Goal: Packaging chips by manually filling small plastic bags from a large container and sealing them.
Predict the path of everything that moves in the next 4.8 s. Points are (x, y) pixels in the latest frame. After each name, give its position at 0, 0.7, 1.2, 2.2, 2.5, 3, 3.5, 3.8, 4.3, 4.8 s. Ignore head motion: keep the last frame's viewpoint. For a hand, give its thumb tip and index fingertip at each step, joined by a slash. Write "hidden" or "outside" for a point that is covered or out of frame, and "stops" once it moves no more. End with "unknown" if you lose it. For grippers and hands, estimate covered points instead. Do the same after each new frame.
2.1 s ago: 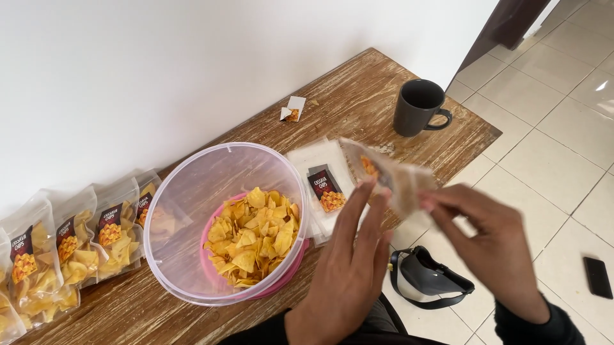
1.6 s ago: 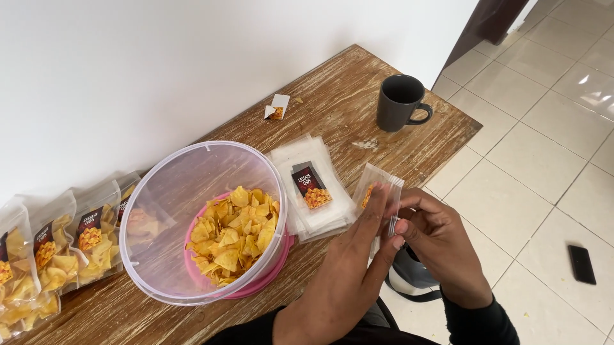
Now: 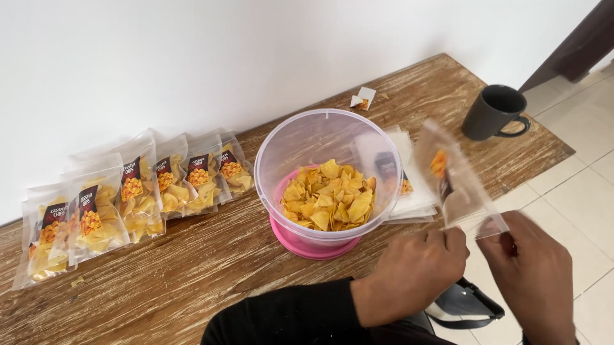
clear zip bag with chips label: (456, 179) (444, 202) (360, 150) (238, 164) (245, 163) (256, 174) (272, 164) (272, 168) (274, 154) (236, 143)
handful of yellow chips: hidden hidden hidden (319, 191) (330, 193) (337, 130) (340, 133) (332, 146) (315, 138) (230, 158)
left hand: (444, 237)/(442, 242) (435, 251)/(449, 231) (436, 165)/(442, 121) (266, 190)/(241, 133) (282, 195)/(253, 123) (305, 198)/(271, 129) (324, 189)/(291, 124) (327, 192)/(293, 123) (329, 178)/(291, 110) (277, 169)/(230, 99)
right hand: (487, 233)/(500, 226) (489, 268)/(457, 241) unknown

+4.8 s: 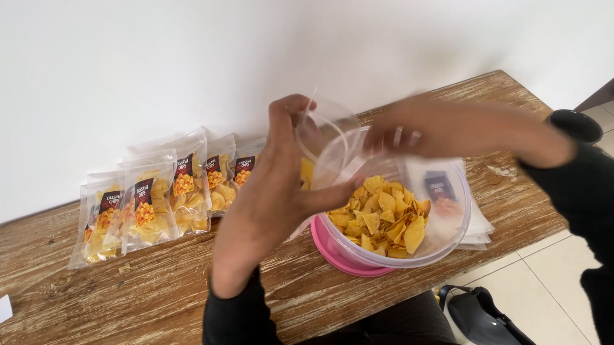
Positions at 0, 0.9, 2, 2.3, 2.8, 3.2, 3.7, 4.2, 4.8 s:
clear zip bag with chips label: (315, 158) (325, 179) (321, 182) (323, 184) (339, 164) (294, 167) (315, 166) (323, 171) (322, 181)
handful of yellow chips: hidden hidden (391, 147) (391, 155) (367, 154) (295, 176) hidden hidden hidden
handful of yellow chips: hidden hidden hidden hidden hidden hidden hidden (379, 235) (427, 141)
left hand: (354, 188)/(314, 113) (354, 218)/(330, 150) (380, 202)/(342, 129) (391, 198)/(350, 129) (395, 188)/(342, 114) (342, 188)/(294, 125) (353, 200)/(314, 131) (359, 205)/(315, 126) (375, 211)/(339, 133)
right hand: (392, 155)/(370, 150) (376, 235)/(356, 218) (397, 154)/(379, 135) (403, 157)/(388, 147) (412, 104)/(398, 104) (382, 231)/(341, 195) (380, 260)/(343, 240) (380, 242)/(369, 236) (417, 155)/(403, 158)

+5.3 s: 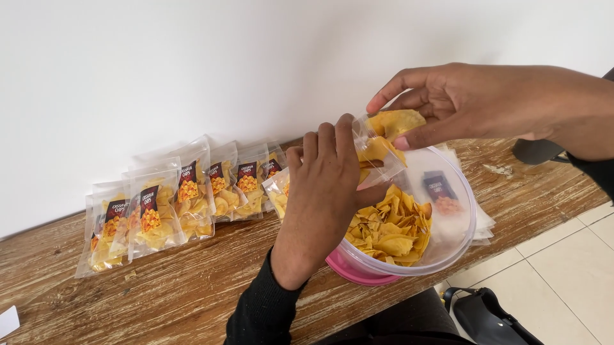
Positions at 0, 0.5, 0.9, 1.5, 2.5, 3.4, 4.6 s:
clear zip bag with chips label: (331, 174) (351, 166) (315, 159) (268, 282) (262, 291) outside (202, 312)
handful of yellow chips: (390, 134) (381, 133) (333, 154) (264, 289) hidden hidden hidden
left hand: (392, 186)/(347, 119) (401, 188)/(353, 116) (375, 185)/(294, 114) (313, 304)/(239, 265) outside/(155, 343) outside (139, 333)/(116, 322)
right hand: (398, 145)/(370, 123) (389, 128)/(372, 110) (437, 150)/(400, 121) (346, 330)/(313, 290) (297, 302)/(283, 286) outside/(264, 344) (194, 343)/(189, 304)

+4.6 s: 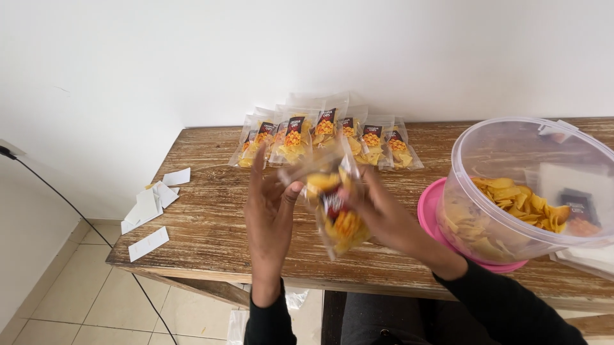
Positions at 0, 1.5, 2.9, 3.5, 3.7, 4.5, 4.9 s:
clear zip bag with chips label: (334, 199) (364, 125) stops
clear zip bag with chips label: (579, 213) (579, 213) (609, 215) outside outside outside outside
left hand: (300, 185)/(285, 174) (381, 209)/(396, 198) outside outside outside outside outside
right hand: (340, 202)/(332, 186) outside/(603, 283) (596, 261)/(602, 239) outside outside outside outside

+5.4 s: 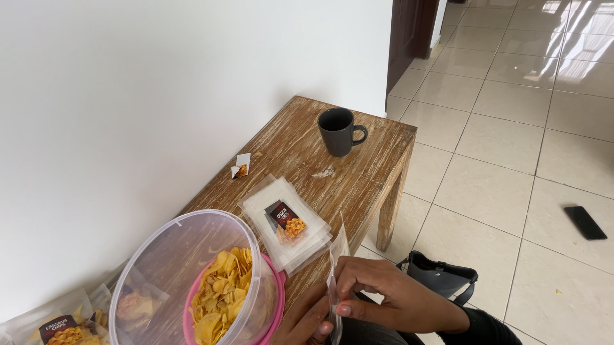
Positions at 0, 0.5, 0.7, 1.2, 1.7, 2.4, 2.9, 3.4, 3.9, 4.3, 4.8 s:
clear zip bag with chips label: (337, 268) (334, 259) (326, 266) (293, 276) (287, 273) (303, 260) (128, 302) (65, 285) (79, 321) (82, 338) (93, 329)
handful of yellow chips: hidden hidden hidden hidden hidden hidden hidden hidden hidden (197, 294) (139, 260)
left hand: (329, 327)/(342, 291) (319, 306)/(319, 286) (315, 304)/(316, 303) (294, 299)/(303, 332) (302, 287)/(307, 300) (350, 321)/(330, 311) (147, 269)/(125, 262) (117, 299)/(19, 274) (117, 336)/(52, 312) outside/(56, 327) (155, 325)/(81, 300)
right hand: (338, 308)/(344, 308) (326, 316)/(330, 308) (322, 315)/(318, 310) (323, 290)/(326, 289) (343, 308)/(303, 282) (341, 325)/(302, 262) (221, 326)/(124, 292) (244, 322)/(183, 323) (243, 304)/(224, 303) (205, 302)/(208, 285) (141, 281)/(144, 272)

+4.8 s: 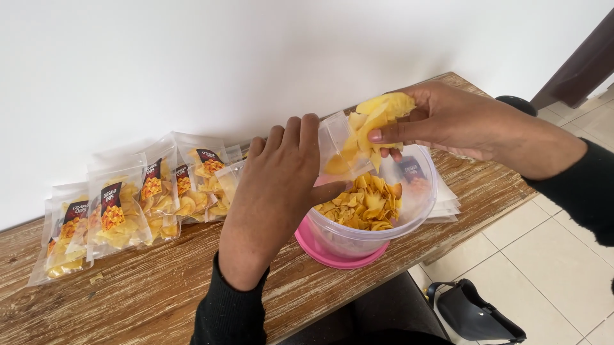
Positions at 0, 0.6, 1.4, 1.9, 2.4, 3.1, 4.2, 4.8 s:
clear zip bag with chips label: (297, 163) (301, 158) (307, 157) (315, 158) (320, 155) (325, 151) (343, 158) (295, 134)
handful of yellow chips: (376, 125) (370, 107) (376, 127) (353, 145) (348, 147) (344, 147) (345, 165) (298, 144)
left hand: (348, 187)/(313, 132) (358, 169)/(308, 119) (359, 180)/(319, 121) (352, 181)/(325, 126) (358, 173)/(334, 118) (357, 173)/(343, 116) (372, 187)/(371, 120) (316, 151)/(284, 72)
right hand: (377, 142)/(362, 138) (370, 115)/(364, 104) (374, 136)/(368, 120) (390, 142)/(367, 116) (376, 138)/(375, 132) (400, 145)/(370, 129) (423, 120)/(427, 119) (379, 162)/(352, 150)

